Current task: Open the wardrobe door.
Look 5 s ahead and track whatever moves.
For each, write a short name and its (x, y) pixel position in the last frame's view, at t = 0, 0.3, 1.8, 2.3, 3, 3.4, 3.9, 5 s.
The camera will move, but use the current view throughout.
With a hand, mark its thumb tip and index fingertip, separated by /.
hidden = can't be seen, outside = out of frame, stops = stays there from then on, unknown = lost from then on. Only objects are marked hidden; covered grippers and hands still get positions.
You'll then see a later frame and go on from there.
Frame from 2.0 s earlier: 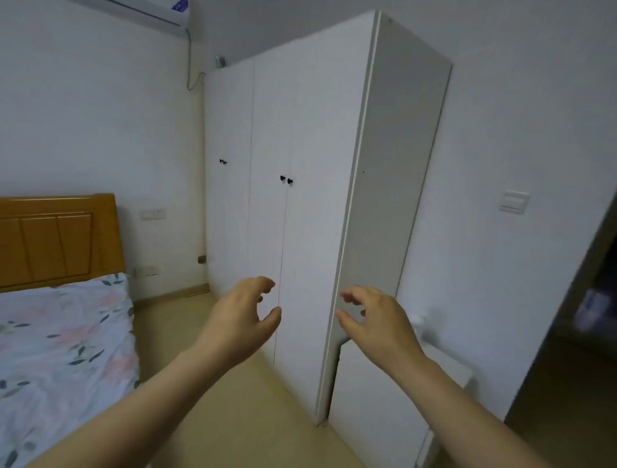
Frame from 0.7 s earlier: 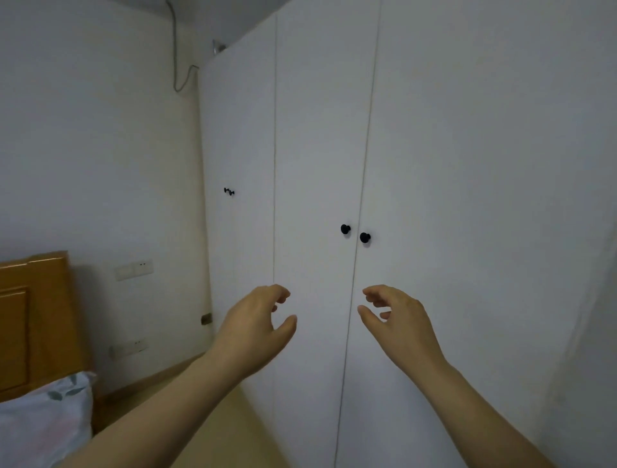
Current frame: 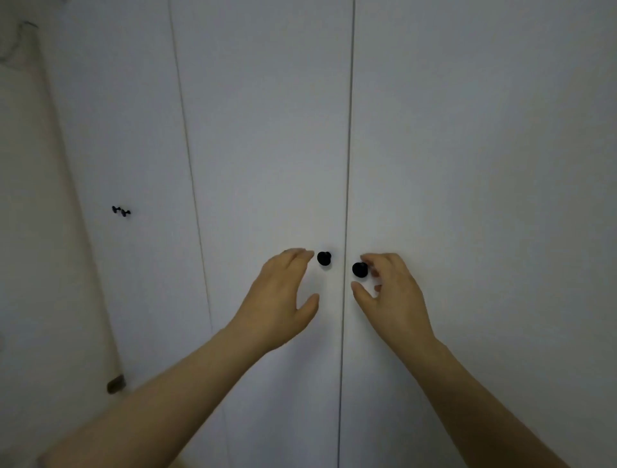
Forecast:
white wardrobe door with black knob: (492, 241) (512, 246) (499, 300) (503, 353) outside hidden hidden hidden
left hand: (319, 290)/(313, 244) (326, 286)/(320, 222) (308, 268)/(321, 267) (318, 345)/(326, 344) outside outside unknown
right hand: (354, 280)/(360, 255) (353, 277)/(356, 265) (304, 335)/(329, 324) (305, 419)/(357, 412) outside unknown

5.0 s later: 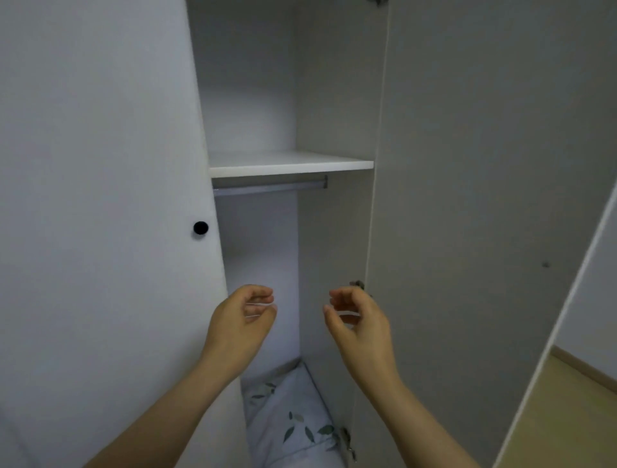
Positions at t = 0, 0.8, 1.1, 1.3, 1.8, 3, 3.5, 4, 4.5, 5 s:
white wardrobe door with black knob: (106, 236) (106, 236) (112, 221) (114, 224) (111, 247) outside outside outside outside outside
left hand: (270, 306)/(272, 292) (208, 227)/(197, 217) (203, 230)/(199, 222) (199, 234)/(197, 227) (179, 260)/(180, 250) outside unknown
right hand: (325, 305)/(327, 295) (254, 239)/(254, 231) (240, 248)/(239, 241) (230, 256)/(225, 245) (209, 286)/(203, 287) outside outside unknown

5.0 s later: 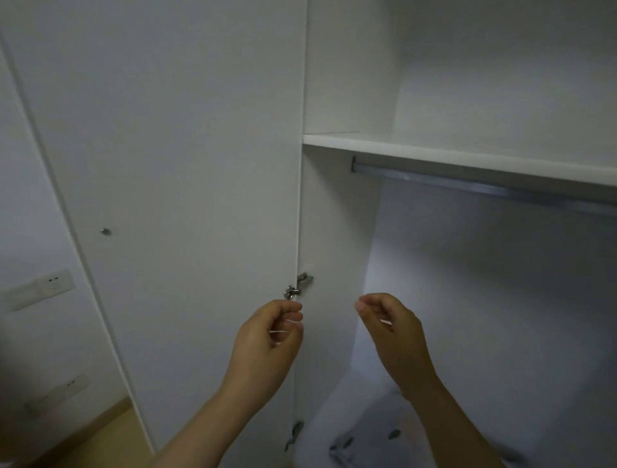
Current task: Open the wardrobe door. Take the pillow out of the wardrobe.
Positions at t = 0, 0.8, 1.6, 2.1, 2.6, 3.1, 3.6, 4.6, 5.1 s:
white floral pillow: (400, 444) (400, 444) (400, 444) (400, 444) (400, 444) (426, 461) (426, 461) (424, 465) (425, 420)
left hand: (294, 323)/(304, 310) (421, 297)/(430, 285) (413, 364)/(414, 354) (404, 428)/(403, 416) outside/(407, 444) outside/(411, 453) outside/(405, 467) (403, 439)/(396, 443) (407, 401)/(397, 403)
right hand: (360, 304)/(357, 303) (492, 308)/(490, 306) (464, 399)/(474, 394) (441, 460)/(454, 453) outside outside outside (441, 463)/outside (451, 430)/(447, 442)

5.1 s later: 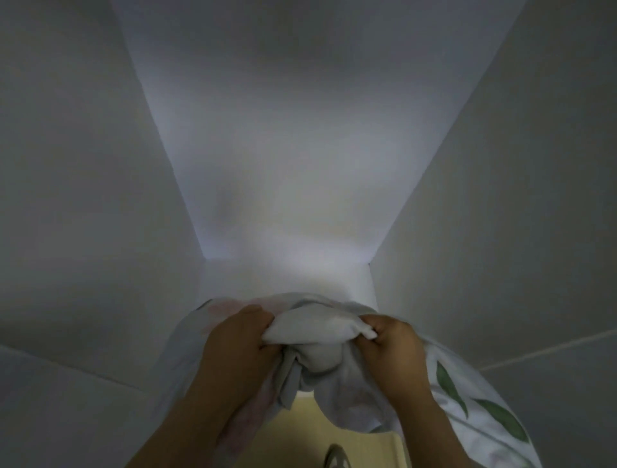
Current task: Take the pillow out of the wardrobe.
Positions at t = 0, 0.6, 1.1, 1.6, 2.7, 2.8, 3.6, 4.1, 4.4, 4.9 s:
right hand: (355, 324)/(352, 339) (559, 299)/(544, 311) unknown

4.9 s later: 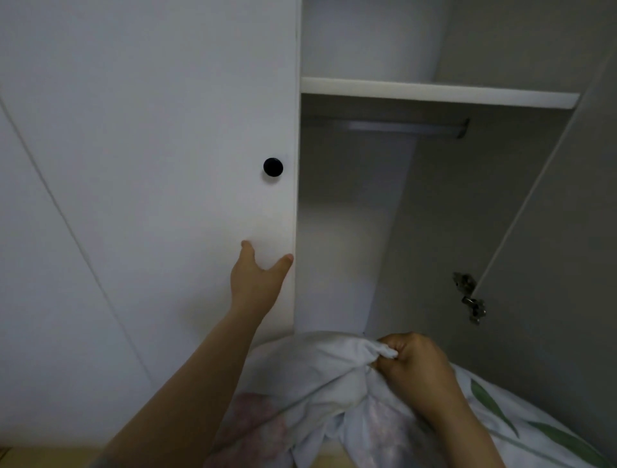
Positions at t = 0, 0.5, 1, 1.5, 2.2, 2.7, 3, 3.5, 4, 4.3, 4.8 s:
white wardrobe door with black knob: (561, 265) (561, 265) (561, 265) (561, 265) (561, 265) outside outside (510, 295) (444, 208) (420, 197) (401, 188)
white floral pillow: (352, 400) (353, 394) (340, 451) outside outside outside outside outside (209, 418) (212, 388) (227, 367)
left hand: (288, 252)/(243, 237) (298, 249)/(255, 231) (336, 415)/(326, 368) outside/(350, 452) outside outside outside (293, 455)/(270, 459) (251, 367)/(228, 370) (243, 348)/(211, 352) (245, 328)/(207, 335)
right hand: (371, 354)/(381, 363) (378, 353)/(392, 368) (379, 396)/(389, 409) outside outside outside outside (400, 429)/(426, 449) (302, 313)/(328, 325) (295, 284)/(319, 296) (287, 270)/(312, 267)

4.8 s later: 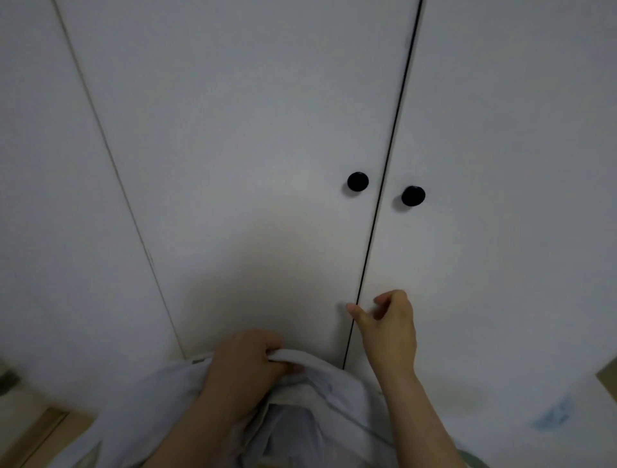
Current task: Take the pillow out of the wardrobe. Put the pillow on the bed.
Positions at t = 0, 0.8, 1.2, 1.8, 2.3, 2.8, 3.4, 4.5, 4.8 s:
white wardrobe door with black knob: (501, 222) (488, 234) (488, 234) hidden hidden hidden hidden hidden hidden
white floral pillow: (280, 410) (285, 429) (238, 463) outside outside outside hidden hidden hidden
left hand: (302, 367)/(260, 368) (281, 369)/(254, 372) (193, 409)/(178, 429) outside unknown
right hand: (349, 301)/(377, 301) (329, 388)/(333, 359) (257, 400)/(278, 416) outside unknown

